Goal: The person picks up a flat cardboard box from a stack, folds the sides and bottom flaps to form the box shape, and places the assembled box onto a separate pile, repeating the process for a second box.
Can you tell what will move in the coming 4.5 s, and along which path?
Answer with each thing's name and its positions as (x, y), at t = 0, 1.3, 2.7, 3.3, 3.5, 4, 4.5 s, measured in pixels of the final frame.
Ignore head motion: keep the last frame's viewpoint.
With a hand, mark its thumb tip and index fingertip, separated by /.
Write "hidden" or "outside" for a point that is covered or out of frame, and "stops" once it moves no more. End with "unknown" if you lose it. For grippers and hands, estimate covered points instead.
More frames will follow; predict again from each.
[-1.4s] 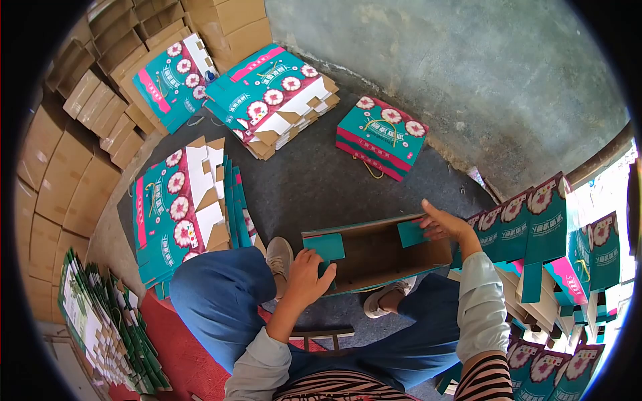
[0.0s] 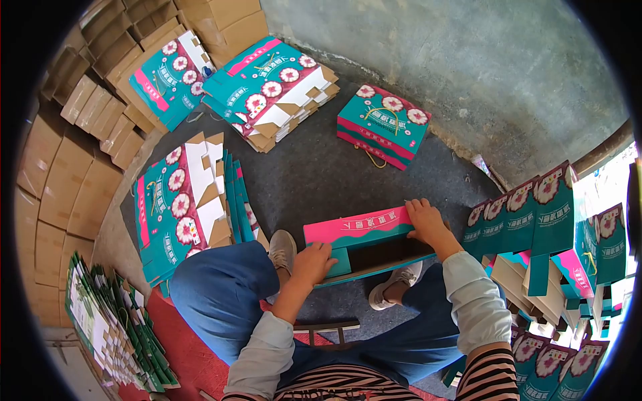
teal and pink gift box: (369, 246) (368, 243) (551, 184) (600, 221) (597, 221) (603, 227) (603, 227)
left hand: (334, 263)/(326, 254) (333, 261)/(327, 253) (492, 219)/(481, 168) (579, 252)/(597, 218) (574, 255)/(591, 219) (330, 274)/(336, 229) (262, 275)/(248, 254)
right hand: (409, 236)/(409, 207) (411, 239)/(415, 229) (600, 259)/(614, 248) (603, 298)/(608, 297) (602, 297)/(607, 297) unknown

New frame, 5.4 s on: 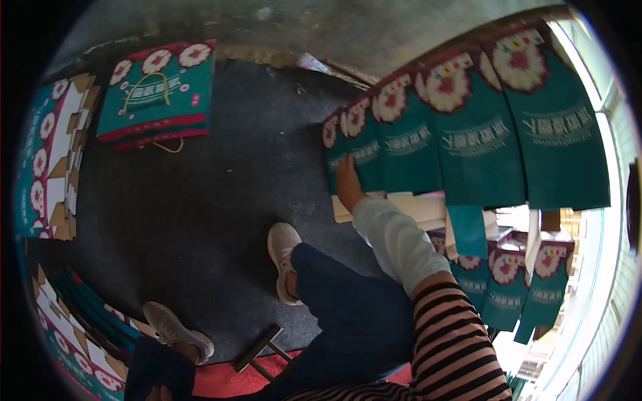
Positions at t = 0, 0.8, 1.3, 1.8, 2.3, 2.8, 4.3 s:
teal and pink gift box: (557, 125) (543, 130) (539, 147) (577, 187) stops
teal and pink gift box: (75, 356) (75, 356) (75, 356) (75, 356) (90, 367) (88, 356) (158, 361)
stack of assembled teal gift boxes: (411, 150) (439, 149) (447, 152) (516, 268) stops
left hand: outside/(163, 386) (179, 379)/(154, 358) (173, 371)/(150, 354) outside (123, 377)/(110, 382) (99, 348)/(90, 360) unknown
right hand: (347, 186)/(343, 171) (379, 177)/(378, 169) (403, 181)/(400, 169) (324, 217)/(316, 205) (251, 359)/(213, 341) (238, 371)/(212, 357) outside

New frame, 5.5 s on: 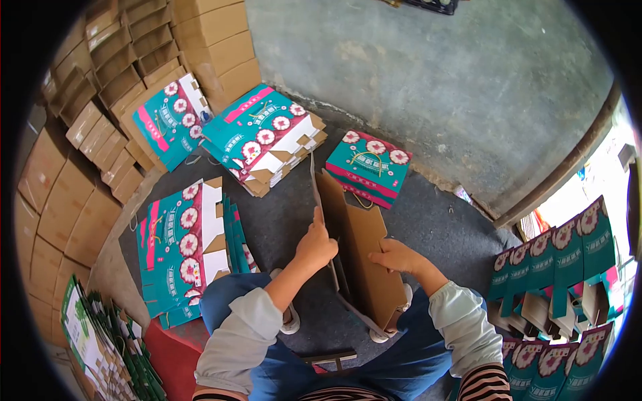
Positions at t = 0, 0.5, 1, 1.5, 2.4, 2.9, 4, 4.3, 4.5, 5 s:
teal and pink gift box: (359, 256) (360, 254) (353, 251) (351, 250) (361, 246) (363, 253) (357, 267) (357, 271) (355, 271) (352, 273)
left hand: (329, 241)/(315, 209) (334, 274)/(340, 237) (342, 274)/(343, 234) (344, 274)/(343, 236) (353, 303)/(356, 285) (381, 311)/(377, 286) (353, 313)/(342, 290) (361, 318)/(348, 295) (361, 317)/(348, 296) (279, 290)/(280, 287)
right hand: (370, 254)/(374, 259) (385, 236)/(384, 238) (360, 288)/(368, 280) (364, 334)/(354, 324) (370, 290)/(378, 264) (385, 237)/(394, 226) (392, 284)/(382, 246) (395, 285)/(382, 258) (395, 285)/(385, 263) (406, 224)/(410, 219)

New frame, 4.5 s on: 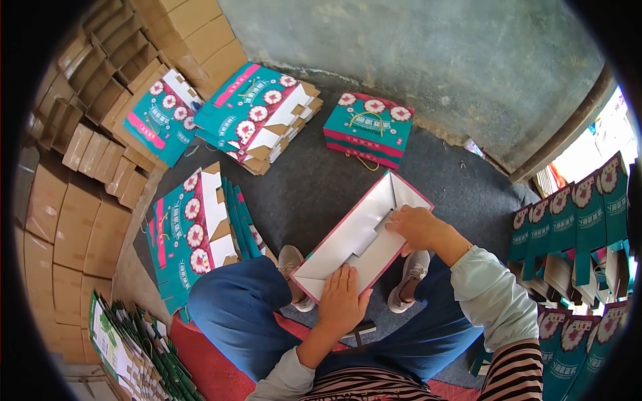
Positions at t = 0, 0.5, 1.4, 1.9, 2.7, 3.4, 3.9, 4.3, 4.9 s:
teal and pink gift box: (361, 241) (356, 246) (381, 240) (364, 256) (361, 255) (364, 243) (359, 245) stops
left hand: (369, 291)/(353, 270) (280, 270)/(283, 266) (276, 267)/(293, 256) (296, 270)/(286, 252) (332, 271)/(314, 263) (316, 252)/(310, 240) (305, 256)/(304, 249) (314, 249)/(291, 238) (323, 257)/(297, 238)
right hand: (406, 253)/(392, 229) (410, 184)/(415, 178) (461, 187)/(444, 188) (412, 210)/(413, 214) (399, 236)/(398, 229) (411, 201)/(422, 198) (406, 239)/(398, 203) (401, 236)/(391, 204) (401, 236)/(390, 203)

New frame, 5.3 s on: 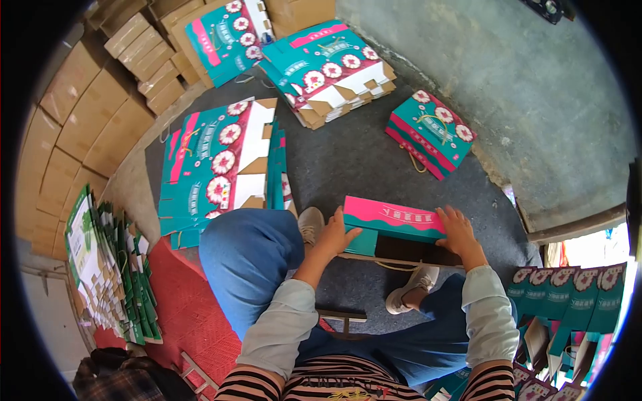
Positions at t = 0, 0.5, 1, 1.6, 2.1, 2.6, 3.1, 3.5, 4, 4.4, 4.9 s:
teal and pink gift box: (399, 233) (400, 233) (401, 232) (401, 234) (426, 228) (502, 235) (508, 256) stops
left hand: (358, 229)/(338, 204) (358, 231)/(340, 205) (362, 232)/(342, 212) (359, 229)/(340, 213) (365, 223)/(354, 211) (462, 234)/(462, 209) (476, 266)/(475, 247) (485, 263)/(478, 251) (419, 287)/(422, 266) (360, 282)/(364, 249) (259, 224)/(235, 210)
right hand: (440, 239)/(443, 208) (442, 249)/(452, 239) (440, 250)/(458, 235) (439, 251)/(456, 241) (450, 242)/(459, 236) (500, 276)/(512, 276) (497, 303)/(503, 305) (492, 310)/(493, 312) (462, 274)/(458, 272) (492, 241)/(480, 232) (434, 229)/(447, 178)

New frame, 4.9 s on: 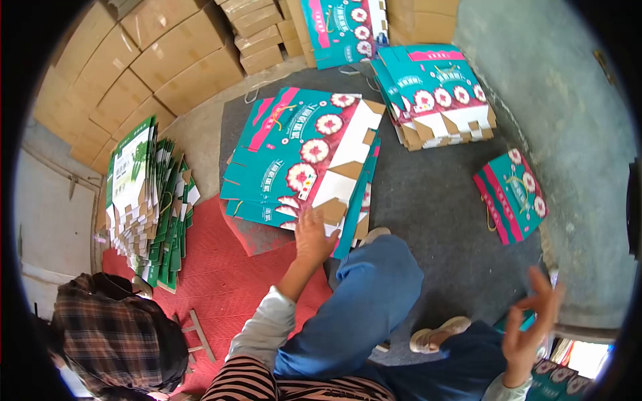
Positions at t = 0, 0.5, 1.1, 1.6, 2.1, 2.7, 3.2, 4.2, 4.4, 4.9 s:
teal and pink gift box: (304, 160) (306, 158) (305, 152) (392, 141) (455, 272) (461, 252) (472, 254) (482, 264) (476, 265) (479, 277)
left hand: (337, 231)/(317, 208) (349, 187)/(340, 170) (329, 183)/(328, 171) (383, 117)/(383, 102) (510, 268)/(508, 252) (451, 86)/(448, 79) (519, 261)/(497, 239) (450, 286)/(476, 247) (455, 291)/(480, 250) (465, 301)/(496, 264)
right hand: (513, 313)/(544, 276) (474, 312)/(479, 281) (470, 317)/(477, 292) (527, 274)/(546, 245) (542, 334)/(538, 315) (516, 306)/(511, 304) (501, 264)/(492, 269) (530, 277)/(524, 276) (522, 270)/(516, 273) (547, 287)/(558, 279)

